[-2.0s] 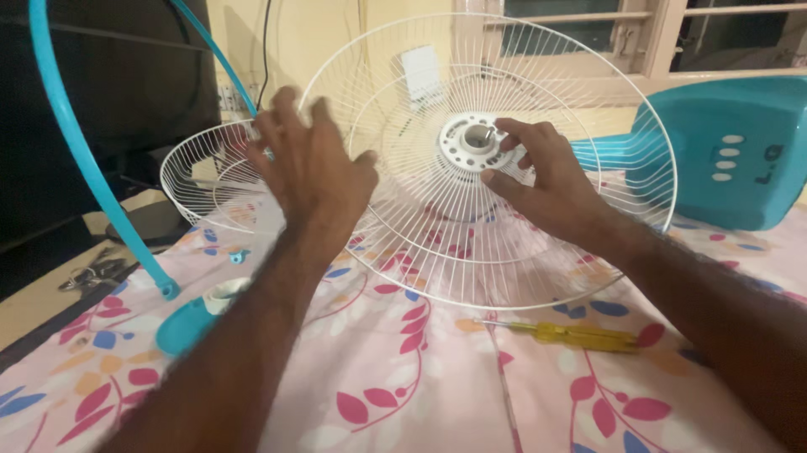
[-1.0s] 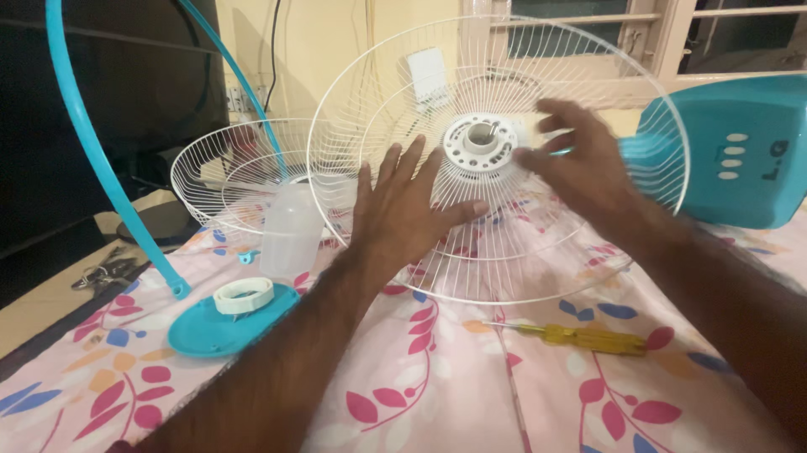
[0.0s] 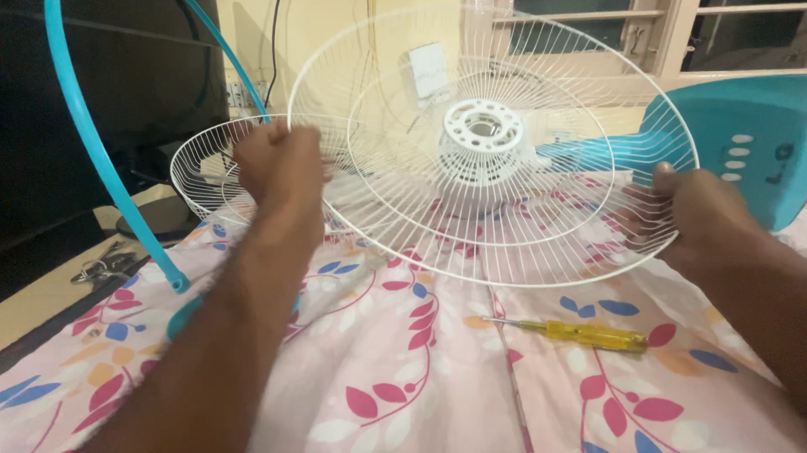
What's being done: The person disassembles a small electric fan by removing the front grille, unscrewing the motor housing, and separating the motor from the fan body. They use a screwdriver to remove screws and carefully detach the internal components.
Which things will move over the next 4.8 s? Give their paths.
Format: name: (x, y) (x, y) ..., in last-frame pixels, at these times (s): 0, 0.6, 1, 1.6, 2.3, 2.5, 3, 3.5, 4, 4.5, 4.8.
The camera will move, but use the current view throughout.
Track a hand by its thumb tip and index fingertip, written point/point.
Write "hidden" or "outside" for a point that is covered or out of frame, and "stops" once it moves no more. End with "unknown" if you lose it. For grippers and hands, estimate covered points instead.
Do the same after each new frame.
white wire rear fan grille: (489, 141) (506, 133) (466, 108) (304, 60) (303, 154) (302, 151) (312, 164) stops
teal fan body with white motor housing: (627, 152) (627, 152) (627, 152) (627, 152) (627, 152) (627, 152) (646, 150) (652, 158) (635, 160) (623, 168) (628, 162)
round white slotted motor cover: (480, 154) (480, 154) (480, 154) (480, 154) (480, 154) (480, 154) (485, 217) (535, 196) (507, 161) (484, 167) (480, 163)
yellow-handled screwdriver: (575, 332) (575, 332) (575, 332) (575, 332) (575, 332) (575, 332) (575, 332) (575, 332) (575, 332) (575, 332) (545, 321)
left hand: (313, 137)/(314, 134) (347, 160)/(347, 149) (305, 145)/(295, 128) (197, 112)/(182, 123) (227, 138)/(206, 166) (237, 136)/(209, 171) (396, 189)/(388, 172) (512, 272)/(460, 139) (512, 243)/(474, 146) (500, 227)/(457, 145) (489, 232)/(437, 142)
right hand: (665, 171)/(644, 180) (701, 151)/(671, 176) (649, 115)/(616, 150) (628, 143)/(597, 163) (588, 179)/(577, 184) (555, 179)/(550, 201) (561, 162)/(556, 164) (570, 153)/(540, 160) (578, 166)/(548, 177) (540, 286)/(527, 266) (564, 325)/(559, 318)

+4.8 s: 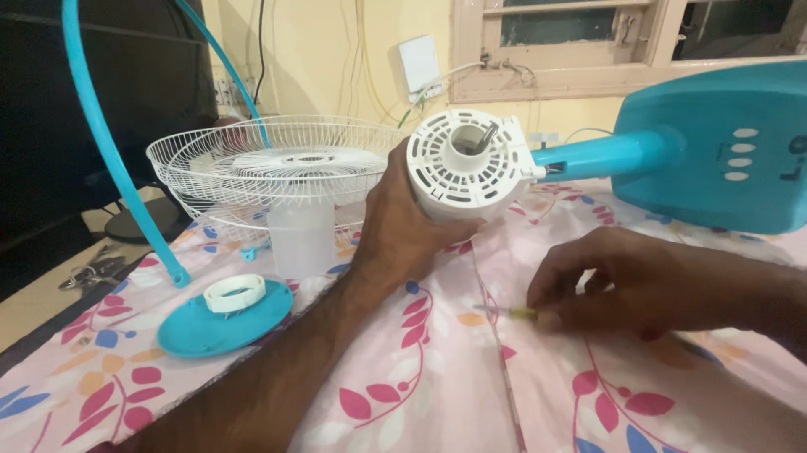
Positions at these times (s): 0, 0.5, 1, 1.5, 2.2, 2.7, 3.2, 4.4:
teal fan body with white motor housing: (610, 155) (609, 158) (641, 122) (682, 156) (669, 151) (673, 154) (596, 167) (623, 150)
round white slotted motor cover: (465, 157) (458, 171) (456, 172) stops
yellow-handled screwdriver: (536, 315) (518, 208) (610, 153) (595, 94) (574, 93) (553, 113) (523, 69) (522, 207)
left hand: (479, 226)/(425, 137) (479, 227)/(432, 157) (480, 225)/(430, 148) (474, 225)/(422, 154) (477, 236)/(425, 155) (478, 233)/(430, 153) (471, 237)/(436, 160) (474, 244)/(439, 155)
right hand: (555, 319)/(550, 312) (521, 218)/(527, 217) (598, 151)/(593, 146) (570, 95)/(573, 90) (553, 113)/(549, 88) (546, 127)/(535, 113) (524, 96)/(507, 85) (520, 199)/(507, 169)

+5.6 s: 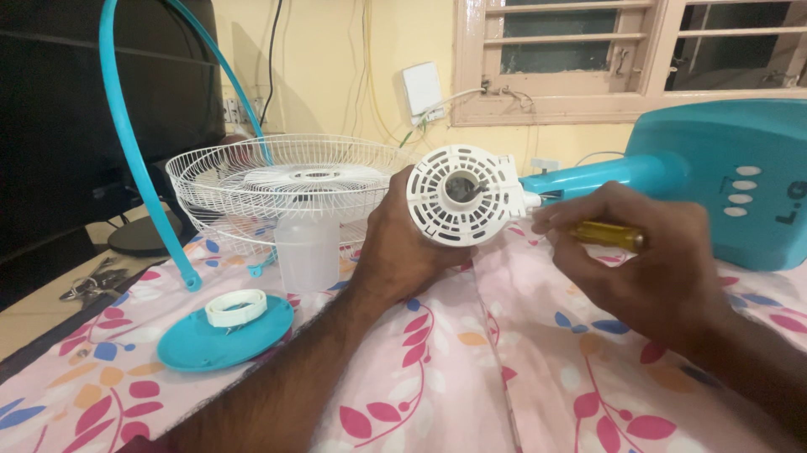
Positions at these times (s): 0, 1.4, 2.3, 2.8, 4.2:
teal fan body with white motor housing: (613, 176) (678, 142) (571, 187) (569, 192) (602, 184)
round white slotted motor cover: (460, 194) (462, 196) (465, 194) (463, 196) (485, 209)
yellow-handled screwdriver: (590, 232) (566, 190) (571, 107) (436, 92) (393, 125)
left hand: (479, 251)/(432, 171) (478, 250)/(440, 175) (475, 249)/(447, 178) (477, 242)/(448, 176) (485, 257)/(461, 180)
right hand: (556, 238)/(560, 223) (532, 218)/(523, 209) (530, 121)/(531, 111) (425, 101)/(423, 90) (389, 135)/(398, 137)

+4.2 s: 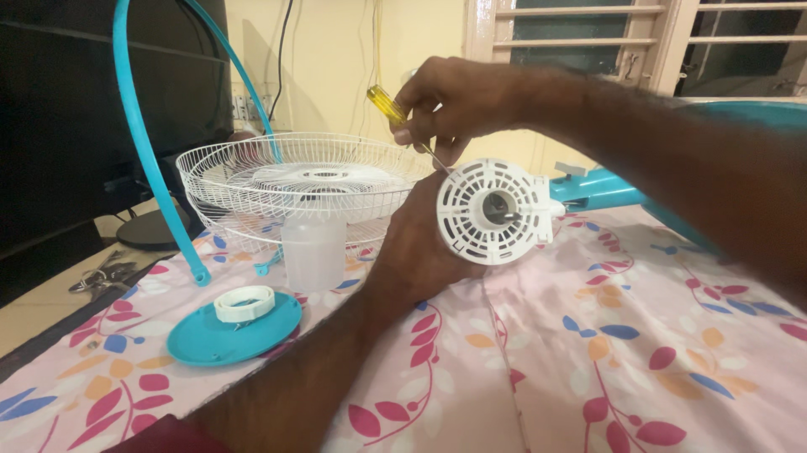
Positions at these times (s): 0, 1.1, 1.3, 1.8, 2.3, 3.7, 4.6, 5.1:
teal fan body with white motor housing: (612, 190) (644, 180) (643, 180) (716, 186) (623, 185) (601, 177) stops
round white slotted motor cover: (493, 211) (474, 208) (474, 209) (479, 195) (483, 186) (478, 162) stops
yellow-handled screwdriver: (403, 126) (492, 157) (496, 163) (585, 129) (496, 241) (481, 258) stops
left hand: (492, 260)/(470, 182) (486, 257)/(436, 177) (490, 254)/(431, 175) (492, 244)/(437, 168) (492, 250)/(434, 161) (503, 218)/(443, 160) stops
right hand: (399, 135)/(408, 138) (481, 170)/(467, 153) (486, 180)/(470, 159) (557, 141)/(553, 127) (497, 255)/(507, 256) (464, 245)/(477, 246) stops

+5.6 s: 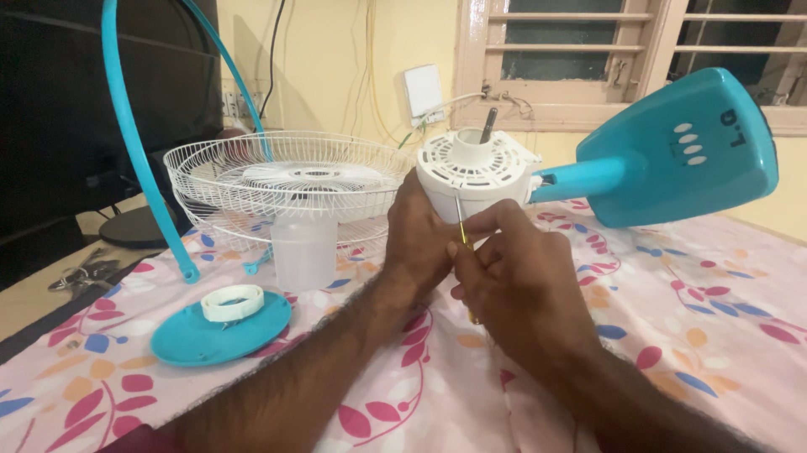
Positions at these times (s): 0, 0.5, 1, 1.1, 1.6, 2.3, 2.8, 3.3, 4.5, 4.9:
teal fan body with white motor housing: (590, 177) (595, 175) (592, 176) (587, 176) (586, 176) (608, 191) (594, 180) (602, 178) stops
round white slotted motor cover: (474, 160) (482, 157) (479, 157) (474, 156) (473, 156) (465, 157) (472, 160) (482, 169) (491, 167) (485, 163)
yellow-handled screwdriver: (467, 249) (469, 240) (468, 204) (462, 196) (461, 196) (529, 171) (485, 175) (479, 184) (498, 235) (492, 225)
left hand: (494, 211)/(451, 171) (488, 211)/(454, 174) (470, 204)/(444, 175) (471, 203)/(444, 177) (483, 212)/(433, 178) (506, 229)/(444, 172) (507, 231)/(448, 172) (510, 236)/(452, 162) (505, 227)/(467, 160) (493, 220)/(453, 157)
right hand: (451, 250)/(465, 231) (459, 244)/(474, 228) (462, 220)/(478, 222) (455, 209)/(473, 212) (455, 218)/(465, 222) (475, 177)/(502, 196) (497, 164)/(506, 161) (489, 165)/(488, 173) (498, 247)/(510, 254) (493, 238)/(506, 249)

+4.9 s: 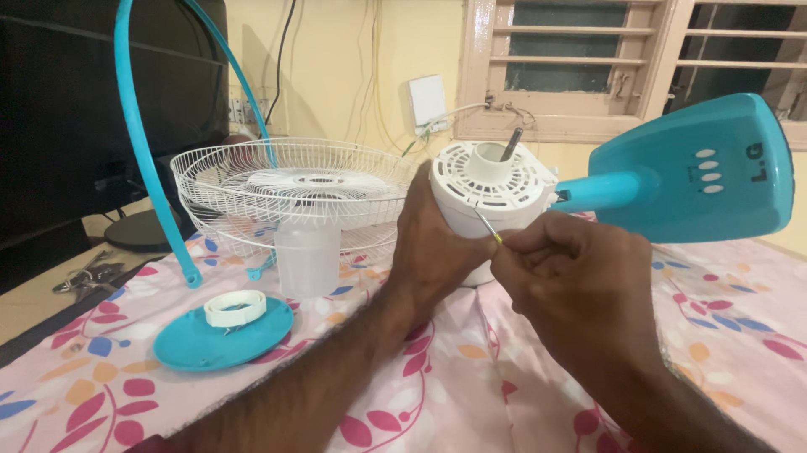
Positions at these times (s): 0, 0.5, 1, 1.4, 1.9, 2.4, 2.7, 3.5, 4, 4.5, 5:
teal fan body with white motor housing: (604, 190) (602, 191) (660, 157) (619, 182) (664, 138) (604, 195) (606, 193) (611, 193) (619, 194) (650, 168) (597, 195)
round white slotted motor cover: (489, 175) (491, 174) (479, 175) (486, 175) (474, 179) (500, 190) (503, 188) (473, 193) (505, 226) (385, 114) (298, 182)
yellow-handled screwdriver: (496, 237) (486, 230) (479, 207) (524, 229) (506, 222) (490, 215) (510, 210) (556, 201) (596, 218) (494, 93) (374, 137)
left hand: (496, 231)/(457, 168) (506, 232)/(464, 172) (525, 238)/(477, 174) (519, 233)/(457, 166) (524, 241)/(463, 173) (528, 252)/(476, 170) (527, 249)/(471, 157) (480, 248)/(446, 148) (488, 276)/(460, 168) (479, 265)/(438, 158) (477, 266)/(439, 182)
right hand: (496, 249)/(509, 260) (488, 250)/(498, 263) (502, 207)/(515, 217) (498, 219)/(513, 230) (509, 174)/(517, 183) (502, 206)/(507, 194) (525, 167)/(520, 158) (524, 211)/(532, 209) (570, 227)/(561, 216) (463, 119)/(468, 113) (371, 152)/(363, 144)

